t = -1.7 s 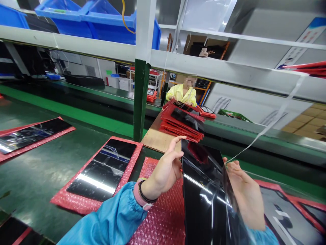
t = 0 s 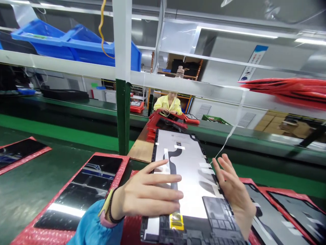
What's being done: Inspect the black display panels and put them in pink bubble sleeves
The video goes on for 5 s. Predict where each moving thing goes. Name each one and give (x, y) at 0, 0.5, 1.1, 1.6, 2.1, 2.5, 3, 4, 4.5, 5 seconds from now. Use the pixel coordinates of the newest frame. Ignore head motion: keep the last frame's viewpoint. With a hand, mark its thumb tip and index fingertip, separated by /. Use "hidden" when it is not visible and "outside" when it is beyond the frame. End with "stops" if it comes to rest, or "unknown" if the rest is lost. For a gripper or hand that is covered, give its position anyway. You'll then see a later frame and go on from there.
black display panel: (186, 187) (197, 187) (168, 168) (149, 231) (149, 231) (145, 240) (142, 244) (137, 244) outside (106, 239)
pink bubble sleeve: (132, 225) (132, 225) (132, 225) (132, 225) (145, 242) outside outside outside outside (107, 244)
left hand: (172, 210)/(181, 211) (171, 211)/(185, 224) (148, 163)/(151, 160) (145, 189)/(143, 184) (143, 189)/(145, 181) (143, 204)/(141, 196) (127, 219)/(116, 222) (122, 219)/(126, 201) (120, 229)/(113, 218) (113, 200)/(114, 189)
right hand: (220, 184)/(214, 173) (211, 183)/(220, 169) (208, 181)/(223, 162) (178, 180)/(176, 179) (183, 188)/(183, 195) (175, 202)/(178, 205) (173, 198)/(174, 203) (169, 209)/(174, 213) (163, 210)/(166, 202) (148, 193)/(150, 188)

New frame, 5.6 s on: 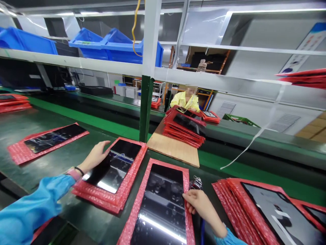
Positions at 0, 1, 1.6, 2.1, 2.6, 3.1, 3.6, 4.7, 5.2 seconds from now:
pink bubble sleeve: (112, 171) (114, 165) stops
black display panel: (162, 206) (161, 202) (178, 188) (224, 164) hidden (205, 137) (170, 113) (165, 118) (175, 127)
left hand: (113, 151)/(112, 144) (159, 171)/(158, 171) (179, 159)/(184, 155) (217, 188)/(217, 178) (196, 164)/(199, 169) (164, 134)/(163, 134) (148, 141)/(151, 143) (149, 140)/(153, 142) (144, 127)/(145, 127)
right hand: (181, 194)/(186, 202) (184, 187)/(184, 189) (203, 161)/(186, 162) unknown

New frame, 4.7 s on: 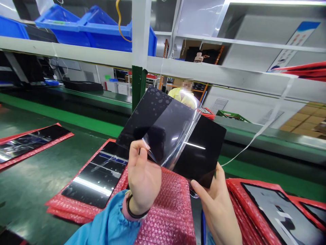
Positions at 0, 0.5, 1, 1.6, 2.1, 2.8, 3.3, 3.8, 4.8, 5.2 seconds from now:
black display panel: (171, 137) (175, 145) (170, 155) (166, 163) (175, 183) (177, 180) (183, 178) (204, 201) (217, 198) (214, 200)
left hand: (142, 147)/(147, 149) (135, 130)/(136, 130) (134, 130)/(133, 135) (135, 132)/(133, 137) (146, 128)/(152, 150) (147, 130)/(154, 155) (164, 151)/(169, 155) (188, 180)/(188, 147) (203, 201)/(203, 159) (178, 166)/(198, 148)
right hand: (195, 175)/(211, 154) (188, 193)/(182, 170) (201, 193)/(200, 211) (206, 201)/(200, 216) (191, 190)/(185, 177) (186, 189)/(220, 169) (196, 201)/(213, 196) (240, 202)/(237, 214) (245, 174)/(246, 184) (256, 175)/(245, 168)

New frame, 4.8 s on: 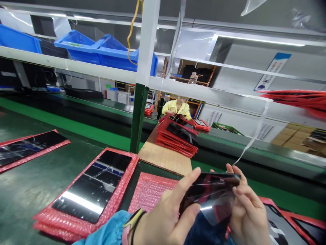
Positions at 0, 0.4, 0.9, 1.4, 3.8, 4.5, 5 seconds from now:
black display panel: (209, 208) (205, 208) (203, 208) (203, 208) (191, 188) (156, 236) (153, 237)
left hand: (196, 210)/(196, 169) (174, 175)/(192, 159) (175, 159)/(186, 152) (177, 161)/(188, 153) (159, 187)/(167, 186) (151, 200)/(146, 200) (139, 208)/(130, 213)
right hand: (234, 184)/(235, 194) (244, 186)/(234, 179) (244, 192)/(255, 200) (223, 180)/(228, 182) (218, 186)/(216, 177) (193, 188)/(191, 186) (180, 216)/(175, 210)

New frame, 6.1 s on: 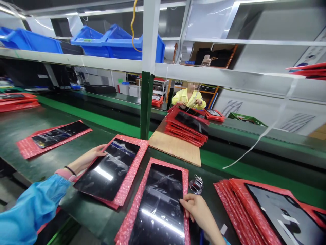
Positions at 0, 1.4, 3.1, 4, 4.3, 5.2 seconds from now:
pink bubble sleeve: (113, 171) (109, 163) stops
black display panel: (159, 206) (186, 183) (197, 156) (167, 140) (169, 140) (180, 143)
left hand: (111, 154)/(112, 146) (165, 174)/(167, 165) (155, 133)/(157, 132) (146, 161)/(152, 165) (144, 162)/(153, 168) (138, 126)/(140, 125)
right hand: (179, 198)/(183, 206) (214, 169)/(200, 162) (261, 168)/(227, 149) (183, 173)/(229, 158) (185, 173)/(230, 157) (190, 186)/(202, 157)

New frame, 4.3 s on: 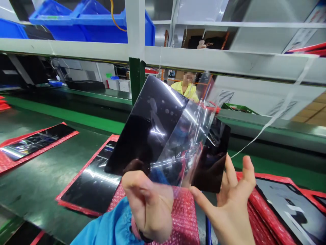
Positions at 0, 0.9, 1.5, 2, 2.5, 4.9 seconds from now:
black display panel: (168, 140) (182, 143) (178, 160) (171, 159) (175, 167) hidden
left hand: (139, 180)/(152, 189) (129, 127)/(132, 125) (135, 125)/(138, 123) (134, 125)/(134, 125) (139, 126)/(139, 128) unknown
right hand: (192, 180)/(241, 156) (202, 201)/(210, 160) (207, 192)/(207, 212) unknown

